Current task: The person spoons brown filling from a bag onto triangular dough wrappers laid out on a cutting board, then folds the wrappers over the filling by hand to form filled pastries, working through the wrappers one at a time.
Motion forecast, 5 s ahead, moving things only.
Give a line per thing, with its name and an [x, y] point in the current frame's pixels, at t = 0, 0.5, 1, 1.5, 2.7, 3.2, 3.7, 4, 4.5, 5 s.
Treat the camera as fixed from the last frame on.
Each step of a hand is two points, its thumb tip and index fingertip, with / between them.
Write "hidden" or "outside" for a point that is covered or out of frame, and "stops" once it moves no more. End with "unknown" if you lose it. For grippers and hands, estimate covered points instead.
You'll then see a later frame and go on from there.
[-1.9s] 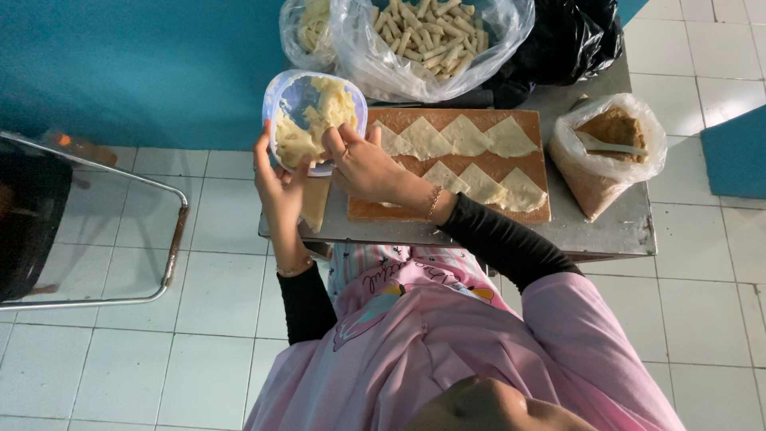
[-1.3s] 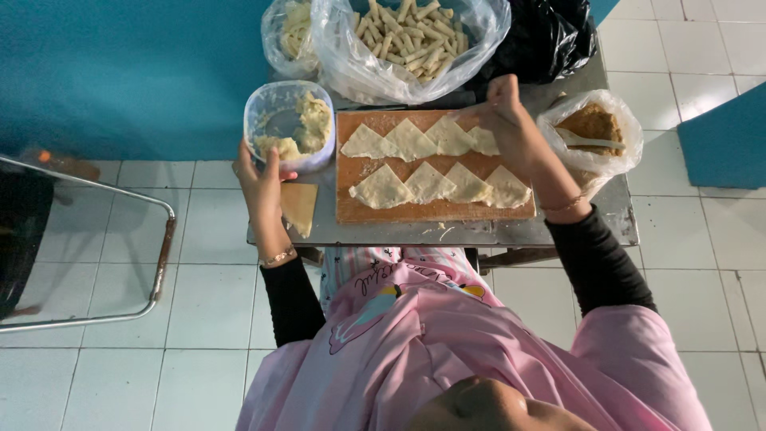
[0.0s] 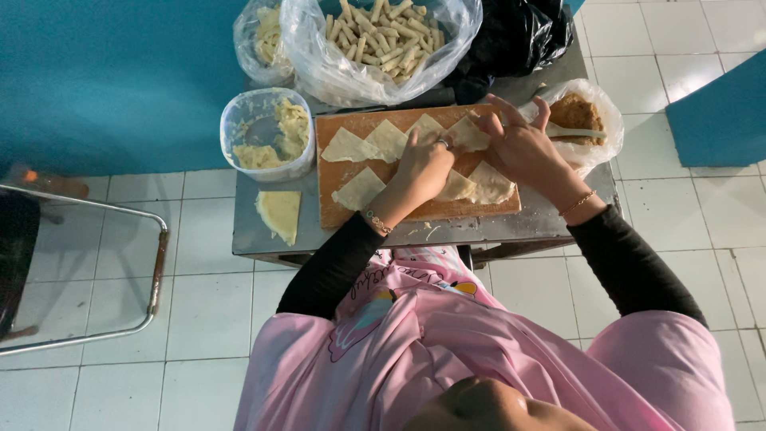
left hand: [442, 166]/[448, 160] [443, 161]/[456, 152] [450, 175]/[461, 152] [464, 216]/[476, 193] [471, 217]/[478, 191] [436, 215]/[438, 196] [436, 214]/[436, 195] [436, 215]/[436, 195] [424, 217]/[425, 196] [417, 213]/[414, 190]
right hand: [477, 155]/[474, 116] [469, 152]/[473, 128] [515, 142]/[523, 132] [494, 202]/[490, 167] [490, 195]/[496, 161] [454, 198]/[439, 168] [450, 195]/[439, 162] [441, 208]/[443, 175] [432, 190]/[419, 157] [438, 186]/[425, 169]

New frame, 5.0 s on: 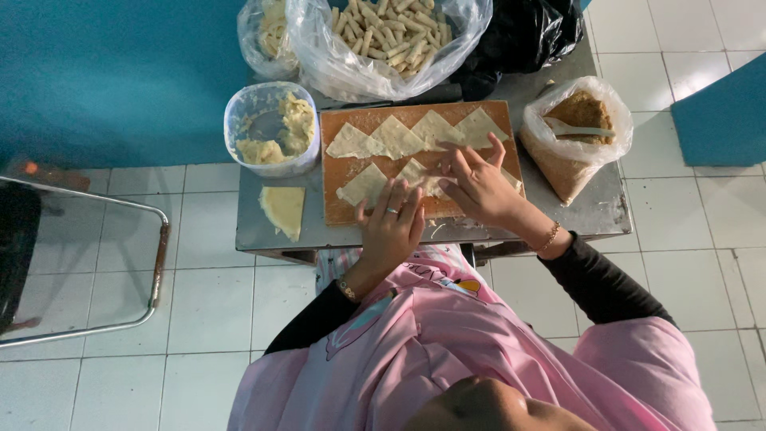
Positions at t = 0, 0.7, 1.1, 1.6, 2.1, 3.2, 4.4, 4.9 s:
clear plastic tub of yellow paste: [272, 128] [272, 128] [272, 128] [272, 128] [276, 127] [289, 127] [279, 123] [276, 122]
left hand: [420, 210]/[417, 187] [420, 213]/[417, 188] [421, 212]/[417, 187] [378, 193]/[378, 173] [266, 157]/[234, 137] [290, 176]/[254, 132] [274, 158]/[226, 129] [265, 153]/[230, 139]
right hand: [442, 183]/[429, 166] [421, 207]/[409, 171] [423, 199]/[416, 163] [445, 188]/[445, 171] [414, 177]/[402, 152] [316, 157]/[291, 129] [374, 153]/[368, 129] [405, 172]/[406, 155]

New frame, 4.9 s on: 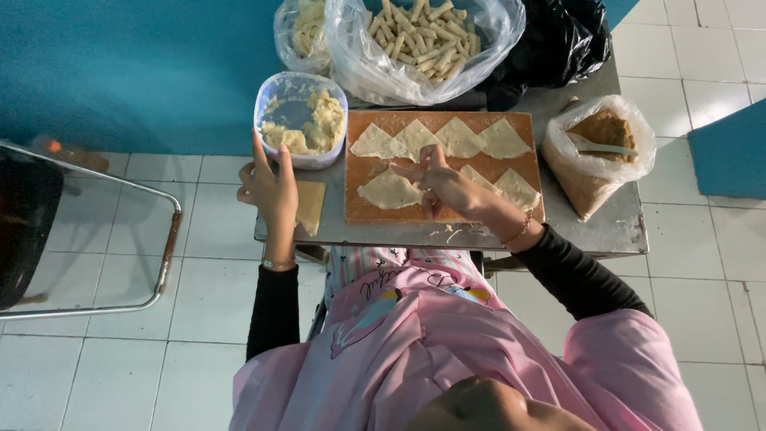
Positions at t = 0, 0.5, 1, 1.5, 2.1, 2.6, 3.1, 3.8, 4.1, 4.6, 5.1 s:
left hand: [285, 149]/[253, 132] [281, 160]/[253, 140] [390, 214]/[391, 194] [392, 219]/[388, 200] [393, 211]/[390, 195] [392, 212]/[390, 199] [392, 212]/[389, 194] [391, 211]/[387, 194] [385, 211]/[383, 194] [383, 214]/[380, 196] [380, 215]/[378, 197]
right hand: [422, 177]/[423, 161] [418, 211]/[408, 188] [415, 194]/[398, 161] [394, 220]/[390, 193] [408, 203]/[407, 164] [343, 175]/[335, 147] [375, 123]/[348, 124] [444, 142]/[440, 128] [614, 147]/[630, 148] [626, 159]/[633, 160] [608, 141]/[606, 137]

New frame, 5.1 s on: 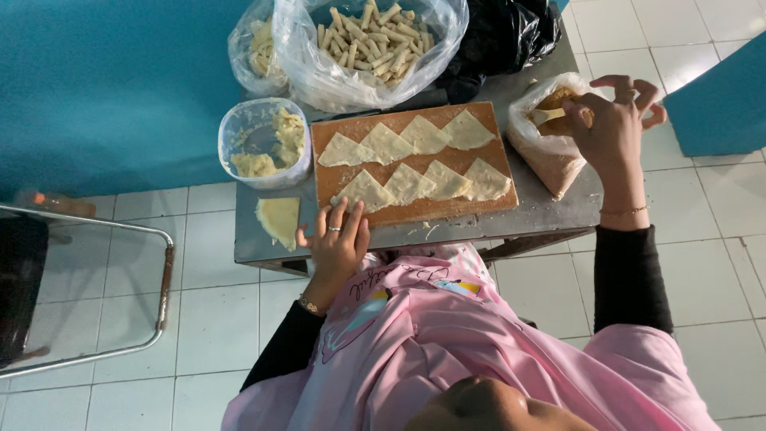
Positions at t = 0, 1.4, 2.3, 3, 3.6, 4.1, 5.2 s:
pale plastic spoon: [560, 114] [577, 117] [389, 183] [436, 170] [436, 170] [463, 169] [504, 168]
left hand: [365, 221]/[360, 203] [362, 223]/[355, 205] [355, 218]/[357, 198] [388, 211]/[396, 187] [397, 210]/[404, 190] [420, 207]/[436, 182] [416, 217]/[443, 210]
right hand: [576, 117]/[574, 114] [618, 125]/[605, 141] [408, 175]/[408, 168] [467, 163]/[466, 166] [462, 162]/[463, 164] [494, 163]/[494, 157] [542, 173]/[538, 179]

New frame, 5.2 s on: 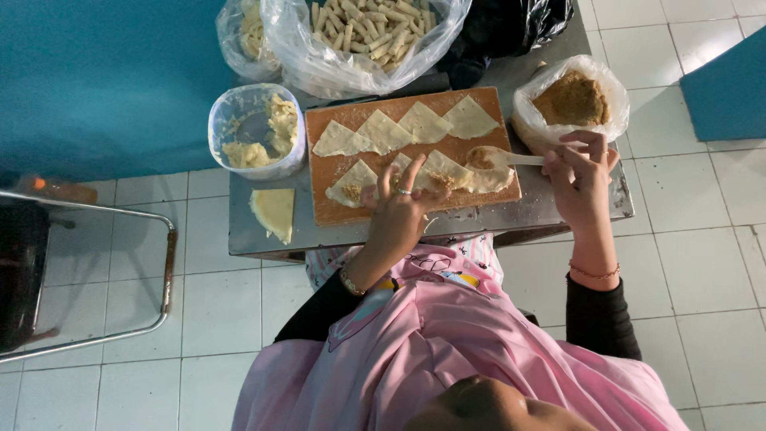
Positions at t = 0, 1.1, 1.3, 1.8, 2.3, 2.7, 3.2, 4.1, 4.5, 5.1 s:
pale plastic spoon: [507, 158] [523, 167] [523, 167] [516, 150] [368, 117] [367, 123] [368, 124] [409, 119] [408, 120] [450, 106]
left hand: [417, 205]/[444, 198] [457, 183]/[492, 164] [461, 181]/[486, 166] [424, 179]/[456, 158] [321, 171]/[342, 140] [312, 167]/[334, 131] [319, 170]/[336, 139] [359, 151]/[384, 127] [357, 152]/[383, 124] [388, 132]/[430, 109]
right hand: [548, 161]/[544, 167] [552, 169]/[555, 164] [553, 167]/[555, 164] [553, 149]/[554, 152] [387, 104]/[391, 106] [379, 110]/[383, 109] [381, 109]/[389, 108] [430, 105]/[434, 104] [429, 107]/[433, 106] [474, 99]/[476, 92]

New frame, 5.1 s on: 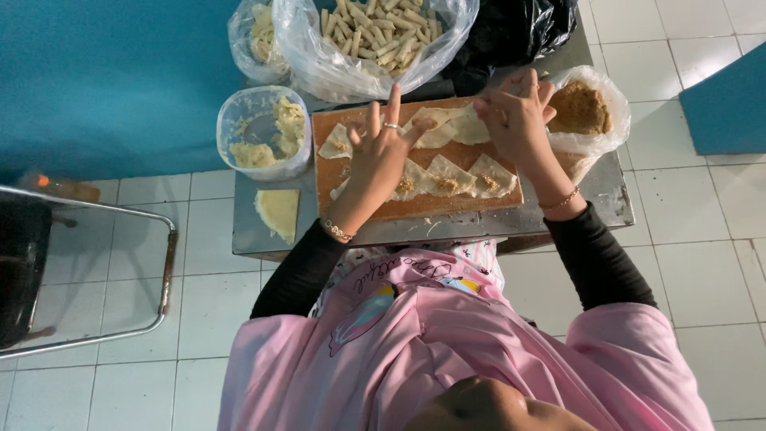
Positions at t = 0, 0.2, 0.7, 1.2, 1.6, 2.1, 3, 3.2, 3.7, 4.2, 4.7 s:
pale plastic spoon: [454, 114] [458, 117] [456, 121] [461, 120] [563, 94] [569, 115] [571, 116] [588, 112] [525, 111] [506, 120] [503, 123]
left hand: [391, 137]/[434, 116] [404, 134]/[441, 117] [400, 147]/[433, 132] [398, 148]/[424, 127] [409, 134]/[420, 122] [408, 132]/[418, 125] [424, 131]/[431, 126] [428, 130]/[436, 125] [434, 136]/[459, 120] [446, 134]/[469, 123] [447, 139]/[463, 129]
right hand: [477, 107]/[479, 100] [482, 111]/[486, 103] [478, 114]/[482, 110] [482, 118]/[488, 116] [589, 112]/[591, 117] [599, 118]/[599, 112] [597, 111]/[597, 112] [626, 113]/[625, 117] [556, 105]/[556, 101] [521, 122]/[526, 122] [518, 127]/[524, 126]

